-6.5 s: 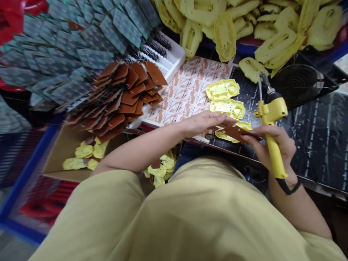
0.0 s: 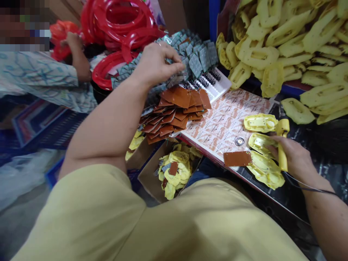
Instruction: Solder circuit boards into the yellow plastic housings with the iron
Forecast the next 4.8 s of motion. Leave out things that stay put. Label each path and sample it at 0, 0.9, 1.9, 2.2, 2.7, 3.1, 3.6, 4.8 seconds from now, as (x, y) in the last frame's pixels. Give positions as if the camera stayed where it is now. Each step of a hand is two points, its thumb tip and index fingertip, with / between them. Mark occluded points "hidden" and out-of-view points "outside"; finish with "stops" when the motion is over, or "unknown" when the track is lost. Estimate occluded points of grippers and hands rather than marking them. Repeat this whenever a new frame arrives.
yellow soldering iron: (283, 138) (344, 218) (322, 207) (324, 207) (337, 208) (329, 207) (318, 200) (313, 169)
yellow plastic housing: (264, 146) (286, 159) stops
yellow plastic housing: (260, 123) (260, 123) (260, 123) (260, 123) (260, 123) (260, 123) (260, 123) (284, 132)
brown and green circuit board: (177, 74) (247, 129) (246, 130) (247, 131) (247, 132) (246, 132) (247, 133) (252, 144)
left hand: (186, 66)/(183, 70) (263, 149)/(262, 151) (263, 150)/(262, 151) (266, 150)/(265, 152) (269, 148)/(267, 151) (267, 149)/(269, 151) (269, 148)/(267, 152) (270, 131)/(272, 127)
right hand: (269, 145)/(269, 140) (326, 214)/(347, 203) (309, 208)/(320, 212) (311, 208)/(325, 220) (324, 207)/outside (317, 208)/outside (302, 199)/(315, 209) (290, 173)/(290, 169)

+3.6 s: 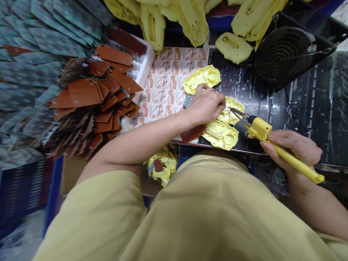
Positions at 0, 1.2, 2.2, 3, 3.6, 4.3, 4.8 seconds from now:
yellow soldering iron: (266, 135) (259, 108) (258, 107) (259, 106) (236, 64) (283, 106) (263, 108)
yellow plastic housing: (202, 79) (224, 81) (210, 90) (210, 90) (216, 90) (223, 95) (223, 95)
brown and green circuit board: (188, 101) (201, 112) stops
brown and green circuit board: hidden hidden (133, 20) (219, 120) (192, 104) hidden hidden
left hand: (220, 106)/(222, 110) (217, 86)/(220, 81) (140, 27)/(139, 17) (229, 101)/(222, 101) (204, 84)/(210, 84) (213, 92)/(216, 93) (213, 92)/(216, 93)
right hand: (256, 141)/(265, 144) (244, 121)/(243, 117) (243, 116)/(240, 109) (231, 121)/(231, 121) (223, 91)/(221, 80) (275, 114)/(286, 92) (257, 114)/(262, 109)

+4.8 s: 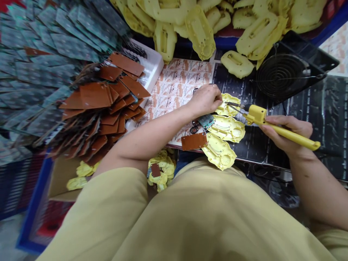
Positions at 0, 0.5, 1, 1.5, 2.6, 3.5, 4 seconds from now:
yellow soldering iron: (263, 120) (265, 118) (272, 121) (272, 128) (255, 131) (267, 119) (275, 116)
right hand: (258, 126)/(263, 121) (260, 125)/(264, 122) (266, 127)/(274, 118) (267, 132)/(271, 130) (246, 138)/(254, 139) (261, 125)/(267, 119) (267, 125)/(273, 119)

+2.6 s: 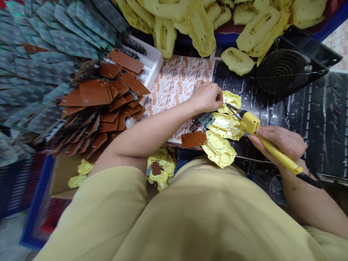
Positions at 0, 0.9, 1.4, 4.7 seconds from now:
yellow soldering iron: (256, 129) (268, 117) (276, 114) (346, 128)
left hand: (217, 103)/(219, 104) (218, 99)/(221, 99) (217, 99)/(221, 99) (287, 38)/(316, 1)
right hand: (247, 136)/(255, 137) (262, 122)/(268, 116) (268, 122)/(274, 117) (299, 131)/(328, 120)

